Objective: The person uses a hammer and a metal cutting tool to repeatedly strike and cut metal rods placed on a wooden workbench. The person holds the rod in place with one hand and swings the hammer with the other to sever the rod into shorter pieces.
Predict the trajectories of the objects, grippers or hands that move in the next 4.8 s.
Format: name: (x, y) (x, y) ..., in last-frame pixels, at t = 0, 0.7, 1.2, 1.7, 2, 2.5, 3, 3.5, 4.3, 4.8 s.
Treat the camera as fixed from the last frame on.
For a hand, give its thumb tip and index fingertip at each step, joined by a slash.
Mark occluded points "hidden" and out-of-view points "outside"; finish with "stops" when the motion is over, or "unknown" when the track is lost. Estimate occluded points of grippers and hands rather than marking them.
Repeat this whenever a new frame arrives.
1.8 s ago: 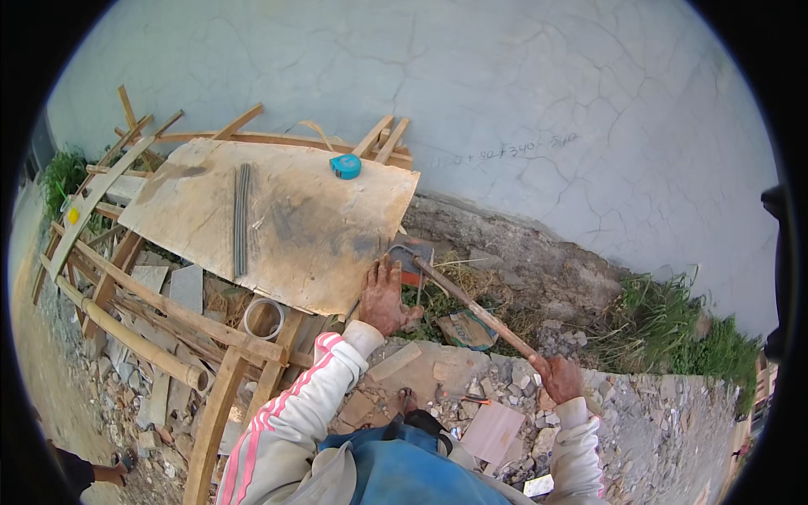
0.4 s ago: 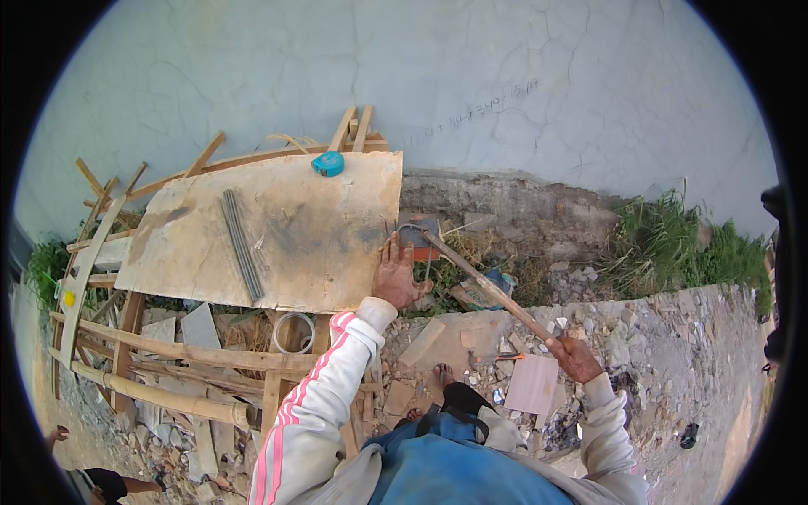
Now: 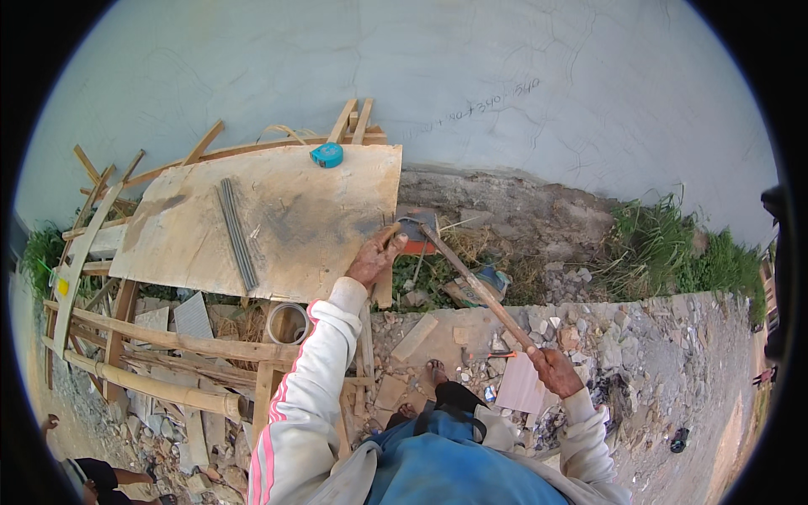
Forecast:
long rusty rebar bending bar: (490, 300) (493, 297) (490, 297) (553, 283) (533, 284) (510, 253) (465, 207) (417, 142) (339, 125) (296, 195)
bent steel rod: (407, 225) (407, 223) (407, 223) (407, 224) (405, 215) (410, 209) (430, 231) (418, 213) (408, 205) (397, 204)
left hand: (405, 240)/(399, 228) (422, 269)/(412, 270) (418, 270)/(407, 275) (423, 266)/(411, 271) (419, 246)/(409, 254) (403, 218)/(402, 229) (407, 219)/(414, 228) (401, 218)/(394, 215) (390, 217)/(382, 214) (373, 219)/(378, 230)
right hand: (530, 350)/(538, 370) (532, 343)/(541, 363) (529, 340)/(538, 363) (521, 336)/(524, 350) (503, 319)/(506, 336) (488, 285)/(484, 287) (459, 250)/(448, 241) (423, 182)/(428, 195) (373, 160)/(380, 164) (346, 189)/(345, 186)

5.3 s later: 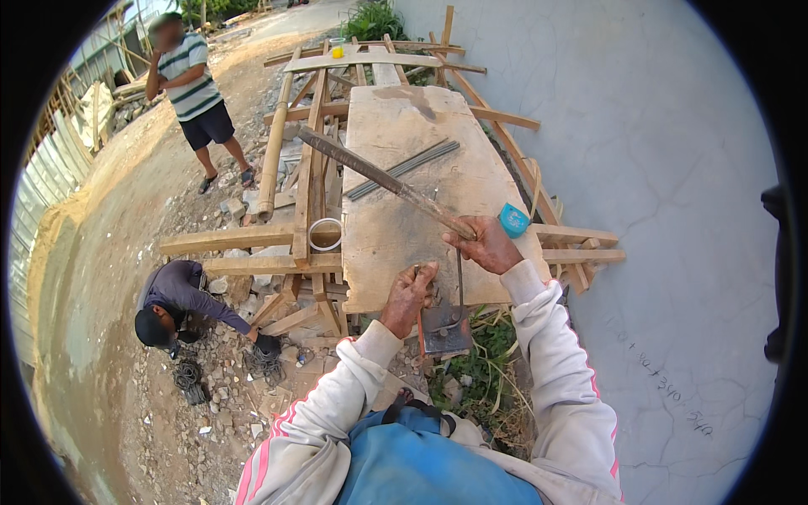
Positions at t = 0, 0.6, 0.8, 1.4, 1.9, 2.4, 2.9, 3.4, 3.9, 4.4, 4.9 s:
long rusty rebar bending bar: (410, 196) (411, 194) (408, 192) (491, 196) (542, 328) (506, 379) (486, 372) (478, 356) (482, 355) (487, 423) (500, 414)
bent steel rod: (460, 297) (461, 300) (460, 300) (472, 294) (450, 310) (452, 318) stops
left hand: (431, 264)/(431, 281) (444, 292)/(426, 294) (443, 296)/(426, 297) (441, 274)/(454, 267) (414, 299)/(414, 294) (433, 302)/(437, 297) (422, 291)/(428, 286) (423, 300)/(430, 295) (424, 298)/(430, 291) (430, 300)/(430, 296) (430, 302)/(432, 297)
right hand: (444, 238)/(451, 238) (443, 238)/(440, 222) (441, 236)/(444, 230) (511, 260)/(520, 268) (498, 345)/(498, 345) (465, 386)/(467, 390) (445, 390)/(444, 393) (441, 385)/(440, 389) (446, 386)/(448, 390) (481, 466)/(487, 474) (515, 441)/(525, 449)

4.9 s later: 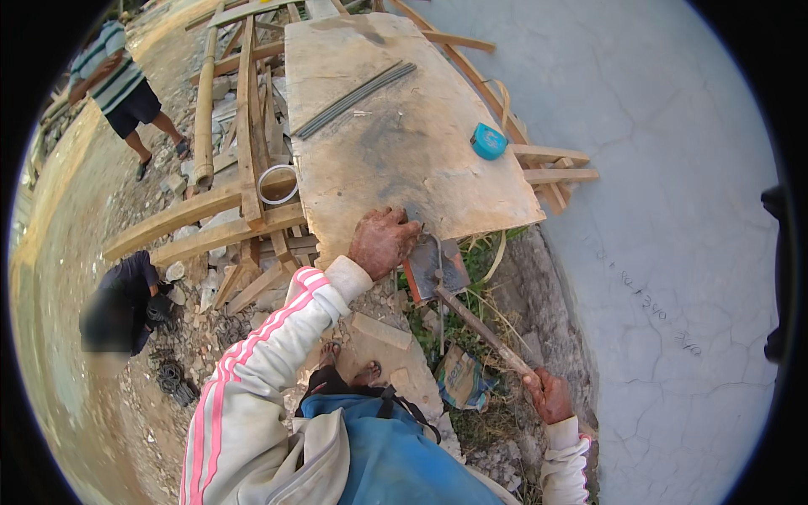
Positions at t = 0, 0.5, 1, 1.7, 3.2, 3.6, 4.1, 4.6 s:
long rusty rebar bending bar: (502, 350) (513, 344) (509, 346) (510, 349) (448, 412) (435, 415) (435, 407) (386, 398)
left hand: (411, 240)/(412, 234) (408, 240)/(411, 233) (411, 237)/(413, 228) (412, 236)/(411, 229) (415, 284)/(424, 239) (411, 297)/(421, 243) (411, 295)/(420, 242) (402, 295)/(419, 251)
right hand: (525, 376)/(534, 382) (528, 363)/(539, 368) (524, 368)/(536, 371) (570, 395)/(574, 409) (415, 489)/(424, 503) (394, 489)/(405, 503) (392, 486)/(406, 500) (323, 460)/(324, 477)

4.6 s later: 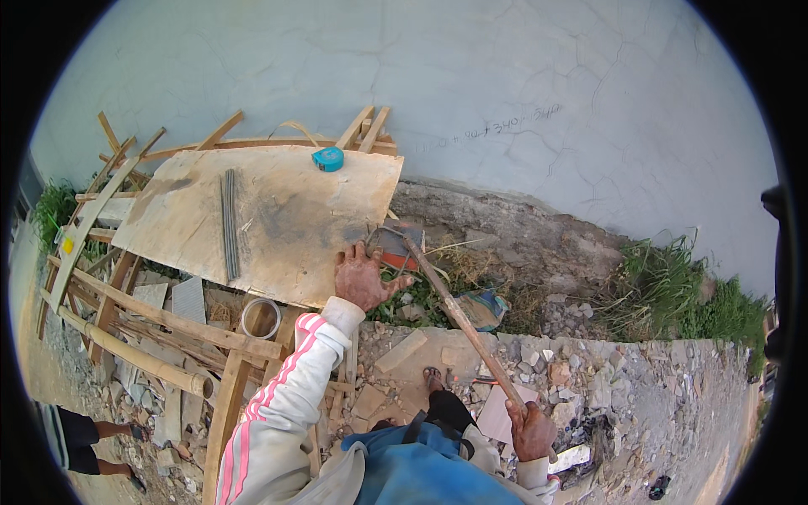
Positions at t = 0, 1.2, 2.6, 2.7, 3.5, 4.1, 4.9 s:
long rusty rebar bending bar: (472, 335) (466, 338) (437, 215) (437, 215) (377, 254) (415, 262) (464, 310)
bent steel rod: (391, 232) (392, 232) (397, 238) (400, 239) (407, 241) (382, 246) (389, 243)
left hand: (401, 279)/(375, 252) (399, 278)/(377, 254) (371, 244)/(368, 245) (374, 244)/(371, 245) (407, 252)/(407, 258) (362, 259)/(359, 253) (397, 272)/(369, 247)
right hand: (507, 406)/(522, 416) (499, 415)/(511, 424) (441, 262)/(437, 265) (442, 260)/(437, 264) (418, 270)/(417, 255) (459, 304)/(460, 293) (503, 353)/(510, 357)

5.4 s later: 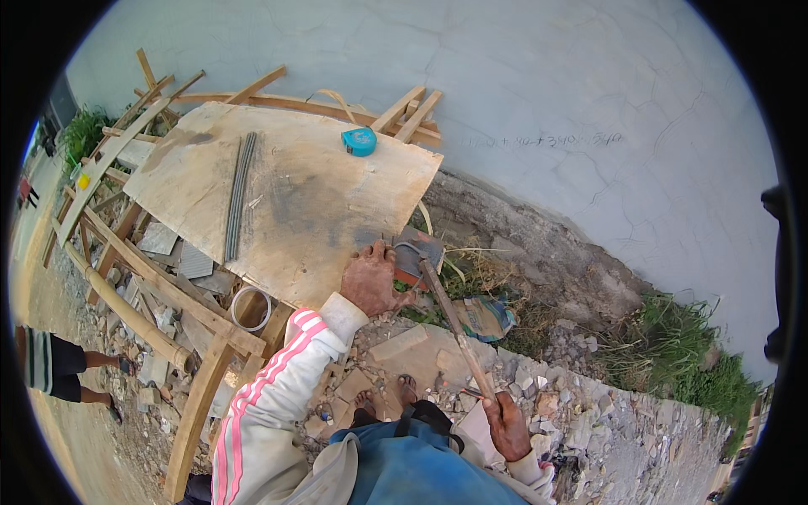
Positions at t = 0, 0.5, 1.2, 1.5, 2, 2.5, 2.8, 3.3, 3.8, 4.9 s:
long rusty rebar bending bar: (465, 346) (455, 354) (454, 363) (449, 367) (439, 372) (448, 347) (462, 340) (518, 284) (491, 239) (444, 242)
bent steel rod: (409, 252) (409, 250) (405, 249) (405, 247) (397, 247) (407, 259) (414, 267) (427, 283) (421, 272) (403, 252)
left hand: (409, 297)/(387, 252) (408, 296)/(386, 250) (399, 306)/(395, 290) (397, 297)/(394, 290) (384, 288)/(380, 284) (407, 281)/(411, 276) (426, 262)/(438, 254) (452, 317)/(453, 300) (417, 297)/(410, 277) (380, 257)/(376, 247)
right hand: (487, 402)/(494, 406) (474, 413)/(472, 420) (474, 412)/(459, 416) (465, 413)/(451, 417) (448, 408)/(436, 414) (448, 395)/(451, 396) (465, 376)/(466, 370) (474, 324)/(475, 317) (462, 282)/(459, 285) (431, 265)/(434, 270)

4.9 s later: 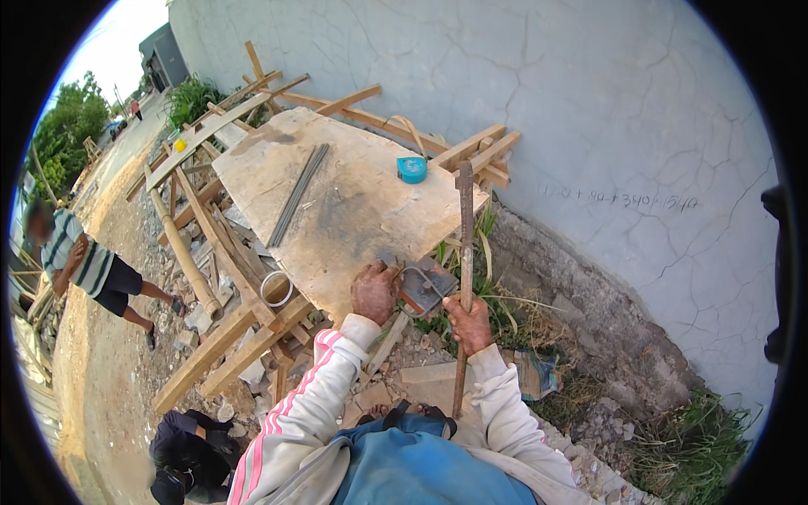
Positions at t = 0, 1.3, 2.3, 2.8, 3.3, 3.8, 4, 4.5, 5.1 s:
long rusty rebar bending bar: (466, 280) (454, 267) (493, 312) (525, 331) (536, 312) (536, 302) (533, 305) (532, 307) (512, 364)
left hand: (400, 279)/(400, 269) (394, 265)/(390, 254) (396, 273)/(393, 267) stops
right hand: (446, 299)/(449, 305) (439, 293)/(442, 298) (497, 341)/(505, 347) (541, 346)/(557, 357) (542, 317)/(565, 319) (538, 307)/(563, 304) (536, 312)/(560, 310) (533, 314)/(559, 312) (507, 370)/(526, 385)

